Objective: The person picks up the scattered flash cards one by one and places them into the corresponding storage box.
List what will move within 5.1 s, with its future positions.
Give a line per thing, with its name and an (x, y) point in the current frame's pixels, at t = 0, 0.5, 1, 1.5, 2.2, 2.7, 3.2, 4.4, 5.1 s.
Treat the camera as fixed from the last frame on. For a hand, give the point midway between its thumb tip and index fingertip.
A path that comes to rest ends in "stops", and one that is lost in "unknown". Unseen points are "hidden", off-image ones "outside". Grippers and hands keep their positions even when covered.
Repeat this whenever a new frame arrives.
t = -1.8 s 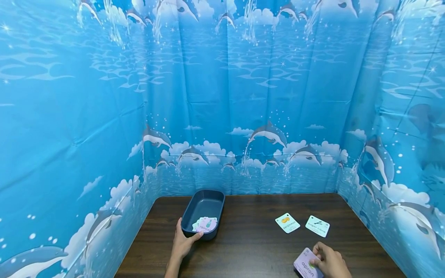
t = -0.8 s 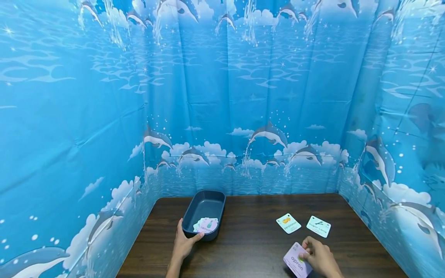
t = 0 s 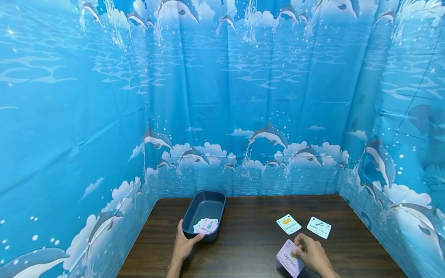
purple apron flash card: (291, 259) (286, 257) (279, 252) (271, 250) (262, 247) (257, 244) (251, 241) (236, 239) (229, 237)
right hand: (289, 249) (284, 248) (276, 244) (269, 241) (260, 238) (254, 235) (249, 232) (232, 230) (225, 228)

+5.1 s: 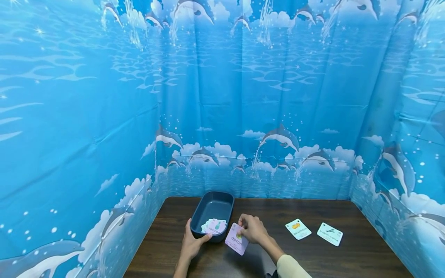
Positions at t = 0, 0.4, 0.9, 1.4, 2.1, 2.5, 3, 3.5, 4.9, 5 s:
purple apron flash card: (238, 239) (232, 232) (229, 229) (223, 223) (217, 220) (216, 220) (212, 220) (211, 221) (216, 225) (216, 225)
right hand: (234, 229) (229, 224) (226, 220) (221, 215) (216, 212) (214, 212) (211, 212) (209, 214) (213, 210) (214, 209)

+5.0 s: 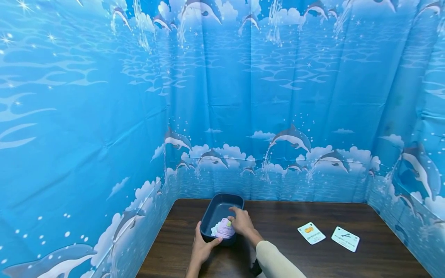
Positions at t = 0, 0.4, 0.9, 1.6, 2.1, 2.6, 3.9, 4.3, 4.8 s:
right hand: (224, 212) (231, 211) (243, 212) (258, 219) (265, 219) (274, 219) (304, 226) (307, 230) (309, 231)

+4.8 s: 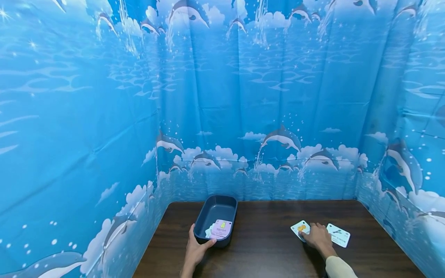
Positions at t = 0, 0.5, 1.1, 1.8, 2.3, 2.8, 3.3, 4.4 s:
pale green flash card with orange picture: (302, 231) (302, 229) (302, 229) (303, 230) (300, 228) (291, 224) (283, 222) (263, 217)
right hand: (302, 230) (301, 231) (301, 230) (303, 226) (300, 223) (291, 219) (283, 217) (262, 210)

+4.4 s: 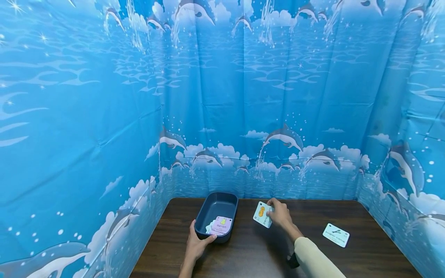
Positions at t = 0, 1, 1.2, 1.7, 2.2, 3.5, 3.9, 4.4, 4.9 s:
pale green flash card with orange picture: (264, 215) (244, 213) (241, 213) (236, 215) (231, 216) (221, 221) (219, 222) (220, 219) (218, 225)
right hand: (263, 208) (242, 207) (239, 207) (233, 208) (227, 210) (219, 215) (217, 215) (218, 213) (214, 215)

